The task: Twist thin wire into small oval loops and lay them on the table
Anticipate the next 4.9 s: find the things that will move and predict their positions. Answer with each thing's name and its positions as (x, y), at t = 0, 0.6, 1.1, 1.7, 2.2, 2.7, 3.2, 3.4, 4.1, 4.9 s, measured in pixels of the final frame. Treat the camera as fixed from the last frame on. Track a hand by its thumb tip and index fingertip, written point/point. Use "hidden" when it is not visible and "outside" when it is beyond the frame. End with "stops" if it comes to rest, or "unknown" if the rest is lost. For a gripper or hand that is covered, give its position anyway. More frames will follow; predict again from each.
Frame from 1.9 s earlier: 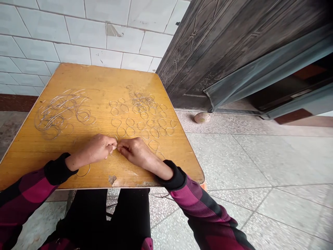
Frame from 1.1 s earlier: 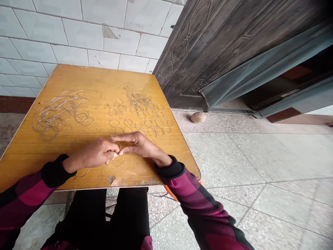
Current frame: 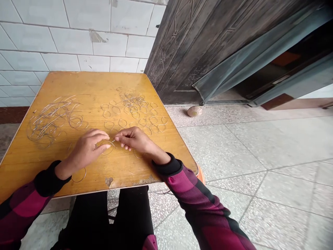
thin wire loop: (112, 144) (112, 147) (109, 154) (114, 147) (114, 146) (110, 139) (110, 142) (110, 143) (110, 141) (106, 140)
left hand: (108, 144)/(109, 142) (110, 144)/(107, 151) (113, 152)/(110, 157) (113, 147)/(109, 154) (115, 147)/(112, 153) (112, 140)/(110, 145) (109, 142)/(108, 147) (110, 142)/(107, 148) (110, 141)/(109, 146) (107, 135)/(106, 139)
right hand: (114, 139)/(116, 143) (114, 140)/(115, 142) (114, 145)/(113, 149) (115, 141)/(116, 144) (117, 139)/(121, 144) (116, 137)/(114, 135) (116, 135)/(112, 133) (116, 134)/(114, 134) (116, 132)/(115, 132) (109, 139)/(111, 142)

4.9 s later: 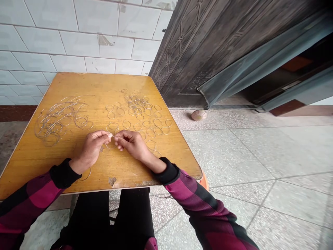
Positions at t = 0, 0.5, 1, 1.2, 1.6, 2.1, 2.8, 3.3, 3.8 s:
thin wire loop: (111, 140) (107, 139) (107, 139) (108, 138) (110, 137) (108, 134) (169, 144) (163, 153) (161, 154)
thin wire loop: (85, 174) (85, 174) (85, 174) (85, 174) (85, 174) (85, 174) (85, 174) (85, 174) (75, 175)
left hand: (112, 135)/(111, 139) (109, 132)/(106, 135) (109, 133)/(106, 136) (109, 132)/(106, 135) (110, 133)/(110, 134) (106, 132)/(107, 131) (105, 133)/(105, 130) (101, 129)/(101, 125) (86, 118)/(88, 116)
right hand: (114, 138)/(115, 142) (113, 138)/(108, 138) (111, 144)/(108, 142) (113, 142)/(109, 140) (114, 137)/(112, 138) (115, 137)/(113, 137) (173, 148)/(171, 148) (174, 152)/(171, 148) (88, 185)/(89, 186)

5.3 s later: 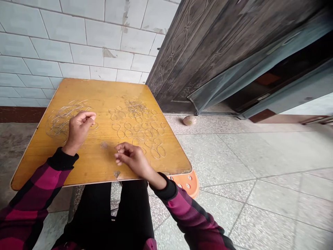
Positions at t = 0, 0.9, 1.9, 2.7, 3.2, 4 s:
thin wire loop: (114, 150) (114, 134) stops
left hand: (95, 117)/(96, 116) (110, 130)/(111, 132) (111, 135)/(116, 137) (112, 136)/(111, 140) (110, 138)/(111, 141) (114, 140)/(114, 144)
right hand: (115, 155)/(116, 152) (117, 130)/(117, 131) (115, 137)/(113, 138) (112, 133)/(111, 135) (112, 132)/(111, 133) (114, 135)/(113, 134)

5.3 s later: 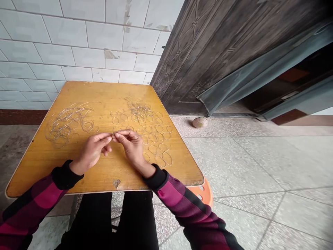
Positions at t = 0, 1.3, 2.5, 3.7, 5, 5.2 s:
thin wire loop: (113, 135) (113, 135) (113, 140) (112, 143) (114, 147) (114, 147)
left hand: (114, 138)/(116, 138) (110, 131)/(110, 133) (109, 139)/(111, 143) (108, 144)/(110, 148) (111, 146)/(111, 150) (110, 146)/(111, 151)
right hand: (116, 134)/(117, 134) (116, 134)/(116, 134) (118, 139)/(113, 124) (122, 142)/(113, 138) (122, 146)/(117, 147) (121, 146)/(117, 148)

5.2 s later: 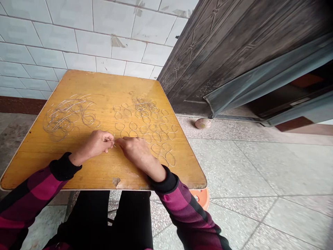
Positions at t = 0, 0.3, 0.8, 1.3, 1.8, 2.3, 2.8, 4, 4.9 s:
thin wire loop: (115, 143) (115, 140) (116, 138) (117, 135) (119, 131) (118, 138) (118, 141) (113, 133) (114, 131)
left hand: (111, 142)/(112, 147) (111, 141)/(113, 145) (114, 138)/(115, 144) (115, 137)/(115, 141) (115, 135)/(116, 133) (115, 137)/(115, 140) (117, 141)/(115, 146) (114, 131)/(113, 135) (114, 133)/(114, 138)
right hand: (123, 143)/(119, 144) (122, 140)/(119, 142) (121, 138)/(119, 139) (120, 135)/(118, 134) (125, 127)/(125, 135) (124, 131)/(124, 138) (123, 132)/(122, 138) (115, 135)/(114, 136) (114, 136)/(116, 138)

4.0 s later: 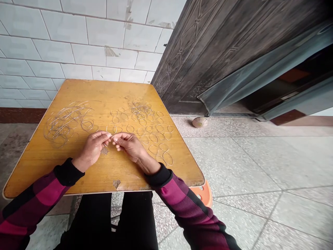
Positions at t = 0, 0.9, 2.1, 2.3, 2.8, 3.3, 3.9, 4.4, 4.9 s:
thin wire loop: (111, 137) (112, 135) (108, 135) (108, 134) (113, 134) (114, 134) (113, 135) (113, 135) (126, 135)
left hand: (112, 135)/(111, 139) (113, 137)/(112, 142) (108, 133)/(108, 138) (109, 132)/(109, 136) (112, 138)/(113, 141) (112, 135)/(112, 138) (111, 134)/(111, 137) (110, 134)/(110, 134) (104, 130)/(104, 129)
right hand: (113, 139)/(113, 140) (112, 140)/(114, 142) (110, 141)/(110, 142) (112, 140)/(112, 141) (116, 137)/(116, 139) (116, 136)/(116, 137) (117, 136)/(116, 136) (116, 136)/(116, 135) (131, 140)/(132, 138)

